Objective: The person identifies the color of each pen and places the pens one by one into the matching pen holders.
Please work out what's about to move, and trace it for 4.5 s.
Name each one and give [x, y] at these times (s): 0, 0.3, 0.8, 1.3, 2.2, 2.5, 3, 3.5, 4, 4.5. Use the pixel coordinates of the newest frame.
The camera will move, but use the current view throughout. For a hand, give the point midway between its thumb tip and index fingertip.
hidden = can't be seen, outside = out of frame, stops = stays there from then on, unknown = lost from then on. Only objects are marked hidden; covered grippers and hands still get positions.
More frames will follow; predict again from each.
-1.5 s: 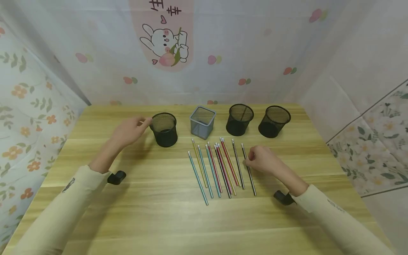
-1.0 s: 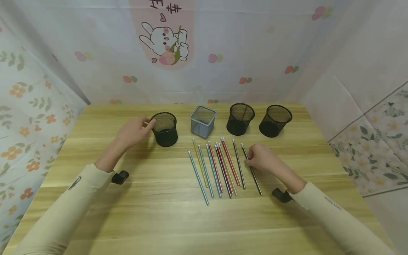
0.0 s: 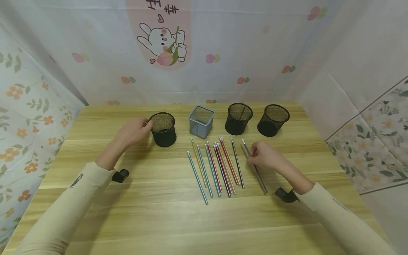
black pencil: [255, 166] [257, 165] [258, 149] [257, 142] [257, 135] [257, 133] [260, 130] [264, 123] [270, 112] [278, 106]
right hand: [254, 159] [256, 157] [260, 143] [260, 137] [260, 132] [260, 131] [263, 127] [268, 120] [275, 109] [283, 103]

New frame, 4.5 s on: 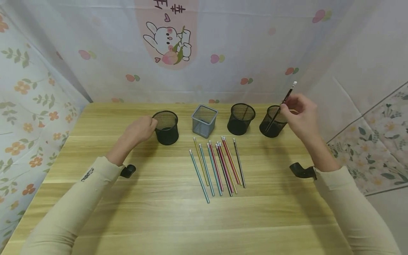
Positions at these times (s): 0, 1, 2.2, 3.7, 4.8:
black pencil: [281, 106] [293, 96] [287, 106] [272, 111] [272, 111]
right hand: [287, 103] [298, 92] [292, 103] [281, 111] [274, 113]

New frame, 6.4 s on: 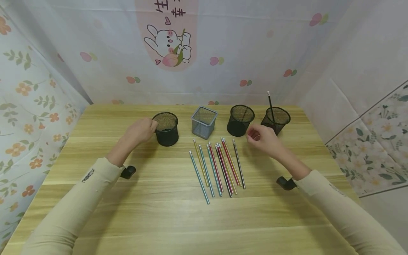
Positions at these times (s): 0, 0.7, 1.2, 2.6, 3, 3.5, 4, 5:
black pencil: [239, 164] [239, 164] [239, 164] [241, 164] [242, 164] [244, 164] [247, 161] [254, 152]
right hand: [250, 137] [245, 145] [241, 150] [240, 153] [240, 154] [241, 153] [244, 150] [253, 141]

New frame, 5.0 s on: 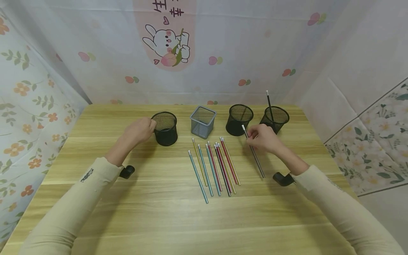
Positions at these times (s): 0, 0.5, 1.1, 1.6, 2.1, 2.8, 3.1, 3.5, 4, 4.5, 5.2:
black pencil: [253, 152] [255, 146] [260, 142] [264, 136] [266, 130] [271, 120] [274, 117] [279, 111] [289, 100] [287, 103] [278, 113]
right hand: [252, 140] [254, 135] [259, 131] [265, 125] [268, 120] [276, 112] [280, 109] [288, 103] [298, 93] [299, 94] [284, 105]

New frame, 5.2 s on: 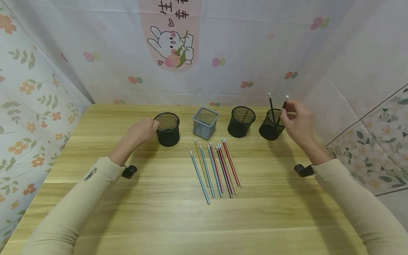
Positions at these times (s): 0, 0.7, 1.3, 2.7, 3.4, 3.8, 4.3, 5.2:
black pencil: [281, 115] [275, 115] [270, 114] stops
right hand: [286, 107] [278, 114] [277, 115] [270, 121] [262, 127] [258, 129] [251, 134] [241, 147]

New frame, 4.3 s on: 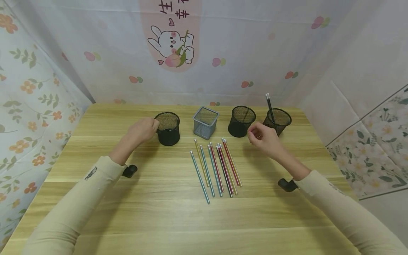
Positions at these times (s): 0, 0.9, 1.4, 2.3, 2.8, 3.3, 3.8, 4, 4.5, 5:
yellow pencil: [233, 162] [233, 162] [233, 162] [237, 162] [239, 163] [243, 163] [247, 163] [248, 161] [248, 156] [244, 153]
right hand: [251, 134] [241, 146] [235, 151] [236, 155] [237, 156] [241, 157] [245, 154] [245, 153] [246, 149] [244, 146]

